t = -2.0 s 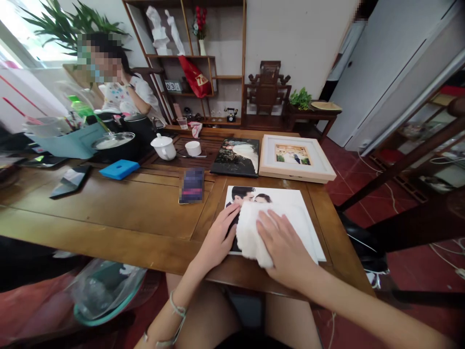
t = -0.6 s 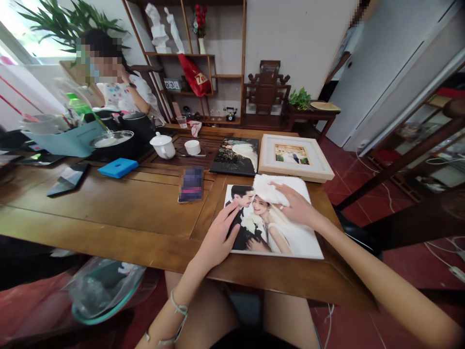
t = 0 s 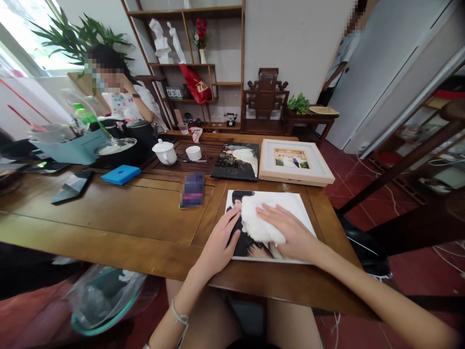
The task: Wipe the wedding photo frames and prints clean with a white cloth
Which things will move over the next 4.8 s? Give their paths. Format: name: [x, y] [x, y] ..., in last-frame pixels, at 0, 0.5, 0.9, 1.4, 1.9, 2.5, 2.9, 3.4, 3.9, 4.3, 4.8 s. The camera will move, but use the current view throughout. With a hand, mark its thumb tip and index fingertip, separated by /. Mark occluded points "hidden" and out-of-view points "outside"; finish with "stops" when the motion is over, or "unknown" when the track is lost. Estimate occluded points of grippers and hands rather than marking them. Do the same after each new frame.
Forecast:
white cloth: [267, 217] [271, 242] [283, 200] [283, 250] [282, 202] [274, 200] [276, 238] [271, 214] [262, 245] [283, 231] [243, 195]
right hand: [278, 242]/[256, 216] [288, 277]/[250, 235] [280, 215]/[268, 193] [300, 282]/[269, 244] [277, 215]/[272, 202] [273, 210]/[267, 197] [280, 263]/[260, 235] [271, 243]/[256, 211] [258, 274]/[243, 244] [279, 240]/[264, 215] [231, 206]/[226, 192]

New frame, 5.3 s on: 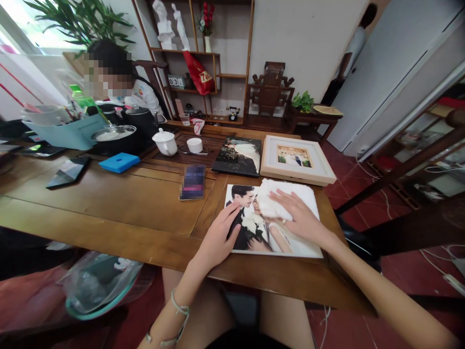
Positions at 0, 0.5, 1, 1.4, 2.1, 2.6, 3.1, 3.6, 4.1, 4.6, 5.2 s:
white cloth: [284, 200] [285, 195] [268, 224] [270, 208] [287, 197] [284, 203] [292, 238] [283, 191] [295, 237] [275, 192] [262, 230]
right hand: [284, 220]/[268, 198] [277, 209]/[270, 187] [280, 250]/[253, 220] [270, 232]/[255, 204] [284, 212]/[273, 193] [285, 218]/[272, 200] [312, 261]/[278, 238] [281, 201]/[273, 185] [310, 267]/[276, 237] [268, 205]/[260, 186] [262, 256]/[248, 225]

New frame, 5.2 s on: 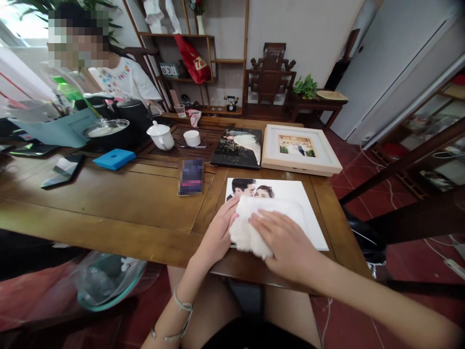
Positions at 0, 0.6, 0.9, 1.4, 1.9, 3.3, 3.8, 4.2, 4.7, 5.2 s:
white cloth: [264, 224] [252, 183] [295, 184] [271, 206] [273, 228] [275, 227] [259, 181] [295, 189] [285, 200] [282, 234]
right hand: [265, 251]/[249, 219] [248, 198]/[238, 182] [286, 198]/[278, 179] [273, 229]/[256, 202] [277, 256]/[255, 227] [291, 254]/[259, 231] [261, 199]/[243, 183] [295, 207]/[279, 188] [286, 219]/[269, 200] [295, 263]/[263, 236]

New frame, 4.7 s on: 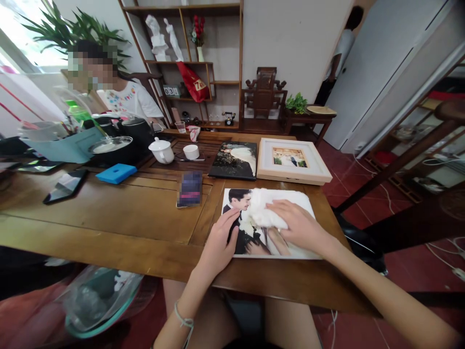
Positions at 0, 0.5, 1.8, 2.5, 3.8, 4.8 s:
white cloth: [279, 208] [277, 243] [286, 252] [298, 272] [283, 231] [292, 214]
right hand: [281, 227]/[264, 209] [290, 271]/[259, 245] [310, 281]/[268, 259] [331, 298]/[280, 274] [291, 255]/[271, 227] [303, 239]/[279, 213]

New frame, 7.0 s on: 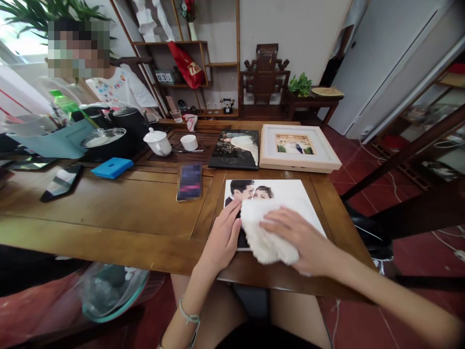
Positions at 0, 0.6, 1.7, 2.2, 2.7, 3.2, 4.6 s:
white cloth: [273, 229] [276, 239] [280, 189] [288, 235] [278, 186] [272, 245] [256, 184]
right hand: [284, 254]/[260, 228] [305, 264]/[257, 239] [287, 203]/[272, 184] [314, 266]/[271, 234] [282, 199]/[267, 181] [284, 281]/[254, 242] [258, 200]/[245, 181]

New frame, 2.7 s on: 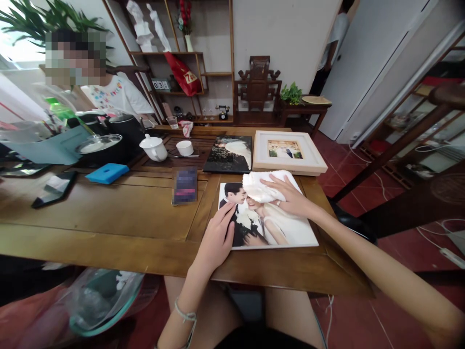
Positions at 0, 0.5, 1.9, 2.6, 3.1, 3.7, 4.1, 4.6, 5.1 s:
white cloth: [270, 188] [264, 244] [249, 187] [258, 212] [259, 201] [272, 186] [276, 249] [284, 189] [272, 222]
right hand: [274, 201]/[259, 184] [274, 278]/[247, 241] [251, 202]/[239, 185] [277, 235]/[246, 213] [267, 225]/[246, 204] [276, 200]/[258, 183] [293, 283]/[254, 245] [281, 204]/[270, 186] [285, 244]/[257, 219]

